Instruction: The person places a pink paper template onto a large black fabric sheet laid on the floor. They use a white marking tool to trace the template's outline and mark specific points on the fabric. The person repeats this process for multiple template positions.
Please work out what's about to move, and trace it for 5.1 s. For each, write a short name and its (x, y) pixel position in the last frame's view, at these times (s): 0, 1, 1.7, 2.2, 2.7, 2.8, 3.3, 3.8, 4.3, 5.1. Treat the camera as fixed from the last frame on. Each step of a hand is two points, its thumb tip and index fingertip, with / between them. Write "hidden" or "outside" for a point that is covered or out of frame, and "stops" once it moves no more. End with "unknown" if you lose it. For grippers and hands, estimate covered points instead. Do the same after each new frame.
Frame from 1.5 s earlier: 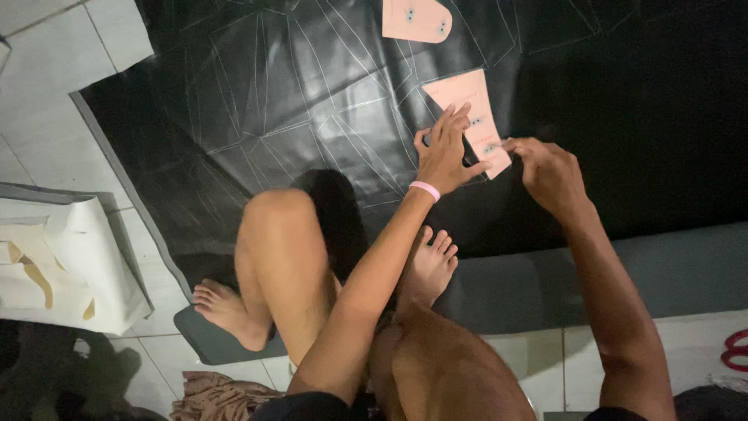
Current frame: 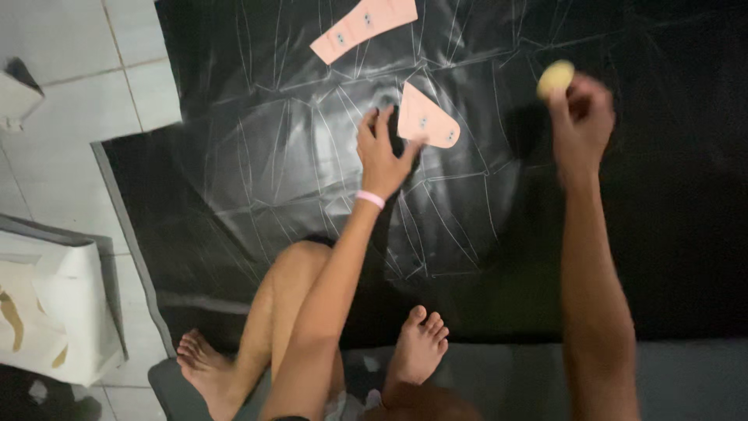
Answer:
rounded pink paper template: (425, 120) (524, 212) (524, 215) (524, 215) (524, 215) (524, 215) (524, 215) (523, 210) stops
thin white marking pen: hidden hidden (667, 352) (658, 339) hidden hidden hidden (672, 358) hidden hidden
left hand: (419, 134)/(385, 103) (514, 264)/(524, 239) (494, 285)/(495, 255) (495, 279)/(497, 253) (511, 283)/(511, 259) (515, 281)/(512, 256) (621, 317)/(610, 291) (568, 257)/(569, 238) (525, 246)/(528, 216) (534, 248)/(538, 218)
right hand: (555, 84)/(567, 76) (663, 310)/(682, 308) (573, 354)/(579, 325) (574, 340)/(580, 310) (581, 356)/(594, 329) (581, 360)/(595, 333) (580, 367)/(599, 343) (585, 344)/(602, 319) (613, 335)/(619, 313) (638, 308)/(649, 295)

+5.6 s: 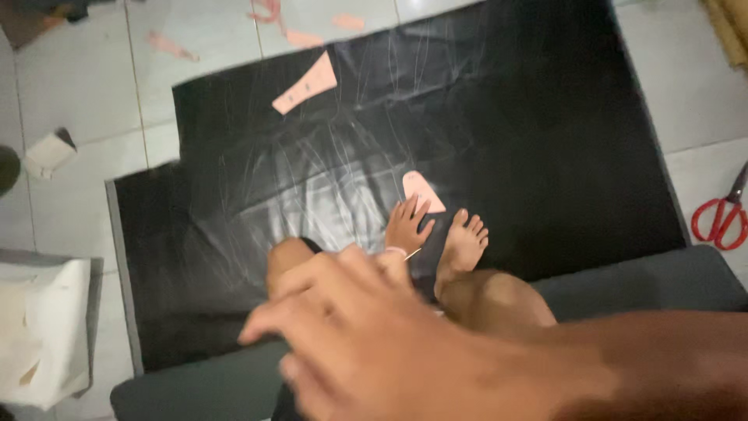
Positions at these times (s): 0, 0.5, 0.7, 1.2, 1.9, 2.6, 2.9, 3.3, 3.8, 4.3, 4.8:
thin white marking pen: (411, 254) (461, 217) (470, 211) (482, 201) (483, 197) (482, 198) (483, 198) (453, 202) (414, 206) (409, 171) (443, 209)
left hand: (438, 218)/(432, 193) (435, 217)/(429, 192) (434, 219)/(430, 194) (389, 203)/(386, 195) (403, 210)/(403, 197) (403, 210)/(403, 195) (411, 211)/(403, 197) (430, 206)/(424, 191) (429, 219)/(435, 204) (431, 208)/(432, 196) (417, 207)/(425, 201)
right hand: (289, 373)/(252, 327) (438, 287)/(424, 238) (551, 211)/(560, 172) (429, 215)/(433, 191) (431, 210)/(432, 188) (430, 209)/(430, 188) (429, 211)/(430, 187) (454, 161)/(453, 153) (422, 204)/(412, 204) (423, 170)/(412, 168) (461, 216)/(446, 213)

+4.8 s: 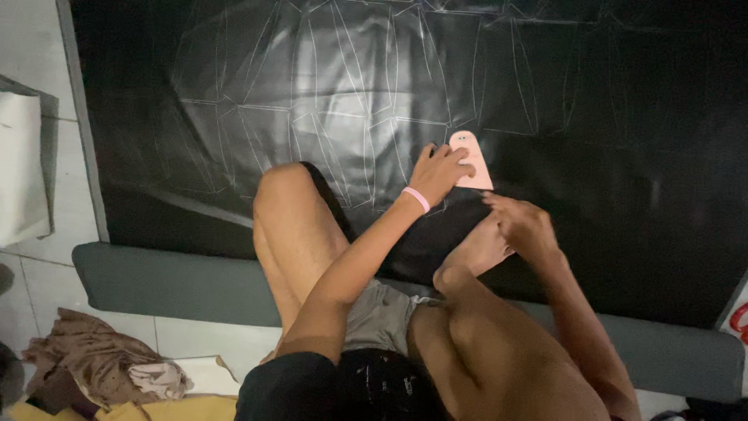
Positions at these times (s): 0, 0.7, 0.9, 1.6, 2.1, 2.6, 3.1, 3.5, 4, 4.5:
rounded pink paper template: (469, 161) (469, 162) (468, 162) (467, 162) (468, 162) (453, 151) (508, 164) stops
thin white marking pen: (487, 195) (476, 169) (476, 168) (472, 140) (472, 137) (527, 173) (578, 206) (579, 201) stops
left hand: (457, 177)/(470, 175) (448, 180)/(467, 177) (449, 180)/(466, 177) (450, 179)/(466, 178) (454, 175)/(477, 167) (456, 152)/(440, 141) (478, 185)/(487, 156) (479, 185)/(487, 156) (479, 186)/(487, 157) (503, 189)/(494, 164)
right hand: (504, 213)/(489, 202) (498, 183)/(485, 175) (497, 180)/(486, 169) (492, 145)/(485, 141) (491, 138)/(481, 140) (559, 185)/(559, 182) (515, 188)/(531, 163) (517, 182)/(529, 158) stops

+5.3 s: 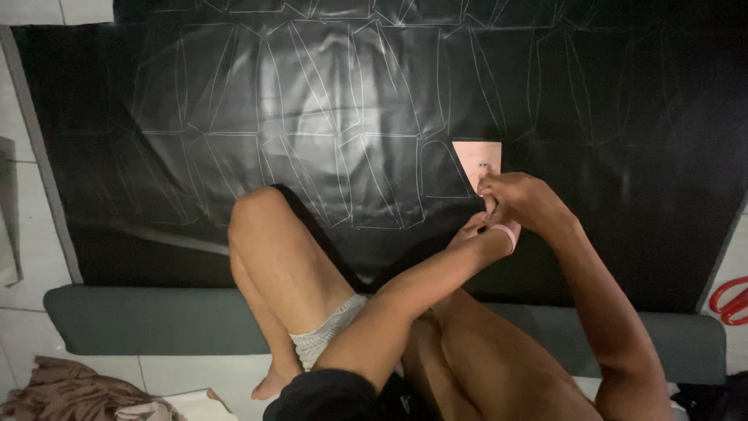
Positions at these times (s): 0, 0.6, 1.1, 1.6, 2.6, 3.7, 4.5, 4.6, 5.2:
rounded pink paper template: (480, 165) (474, 164) (480, 165) (481, 165) (482, 165) (486, 167) (538, 177) (538, 177) (525, 172)
thin white marking pen: (503, 165) (465, 138) (508, 144) (505, 175) (494, 191) (490, 169) hidden hidden hidden
left hand: (487, 225)/(487, 202) (492, 201)/(494, 183) (482, 187)/(493, 171) (480, 193)/(492, 174) (480, 187)/(487, 141) (481, 187)/(483, 141) (507, 219)/(498, 194) (476, 211)/(470, 196) (489, 178)/(487, 171)
right hand: (486, 202)/(487, 192) (480, 172)/(472, 140) (529, 152)/(518, 142) (523, 187)/(511, 181) (516, 200)/(510, 199) (511, 179)/(498, 174) (638, 352)/(624, 337) (636, 318)/(625, 308) (524, 195)/(541, 164)

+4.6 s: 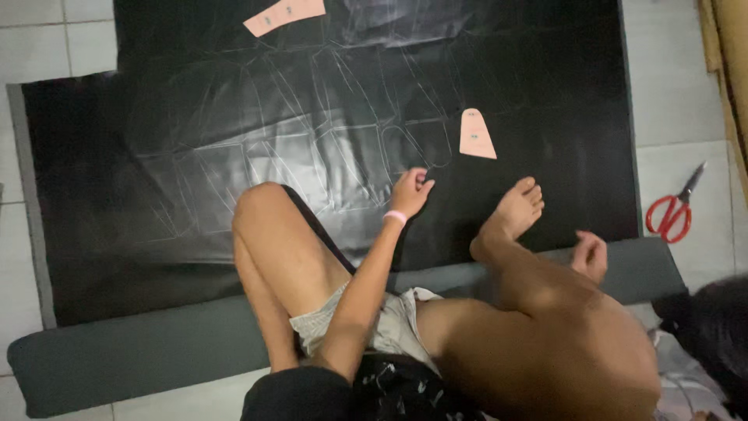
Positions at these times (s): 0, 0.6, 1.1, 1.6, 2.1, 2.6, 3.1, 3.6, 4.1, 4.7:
rounded pink paper template: (476, 134) (467, 141) (464, 146) (465, 145) (465, 144) (465, 147) (461, 146) (459, 146) (467, 146) (466, 147)
thin white marking pen: hidden hidden hidden (524, 150) (504, 152) (485, 154) (463, 156) (482, 163) (501, 169) (500, 151)
left hand: (437, 176)/(429, 167) (440, 150)/(438, 146) (434, 162)/(449, 140) (440, 157)/(449, 140) (448, 156)/(450, 139) (467, 154)/(464, 139) (521, 175)/(526, 181) (466, 161)/(478, 143) (461, 157)/(471, 151) (452, 168)/(467, 154)
right hand: (589, 233)/(579, 232) (472, 160)/(477, 133) (470, 171)/(475, 144) (471, 170)/(476, 144) (470, 169)/(476, 141) (500, 126)/(500, 117) (475, 154)/(462, 156) (466, 133)/(464, 129) (513, 172)/(503, 167) (517, 156)/(507, 151)

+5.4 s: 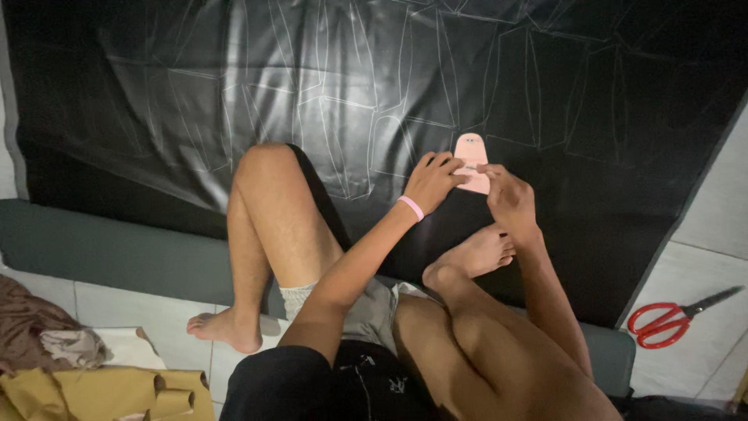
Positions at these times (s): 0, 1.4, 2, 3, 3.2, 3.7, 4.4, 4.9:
rounded pink paper template: (471, 164) (483, 160) (511, 169) stops
thin white marking pen: (473, 168) hidden hidden hidden hidden hidden (498, 137) (545, 152)
left hand: (450, 182)/(466, 178) (487, 164)/(475, 150) (481, 189)/(493, 160) (480, 189)/(489, 163) (488, 188)/(491, 163) (508, 192)/(520, 173) (513, 198)/(519, 181) (513, 199)/(516, 183)
right hand: (492, 173)/(486, 171) (532, 199)/(546, 185) (510, 200)/(532, 175) (509, 197)/(531, 172) (509, 196)/(531, 170) (583, 168)/(586, 158) (507, 154)/(500, 139) (569, 163)/(559, 151)

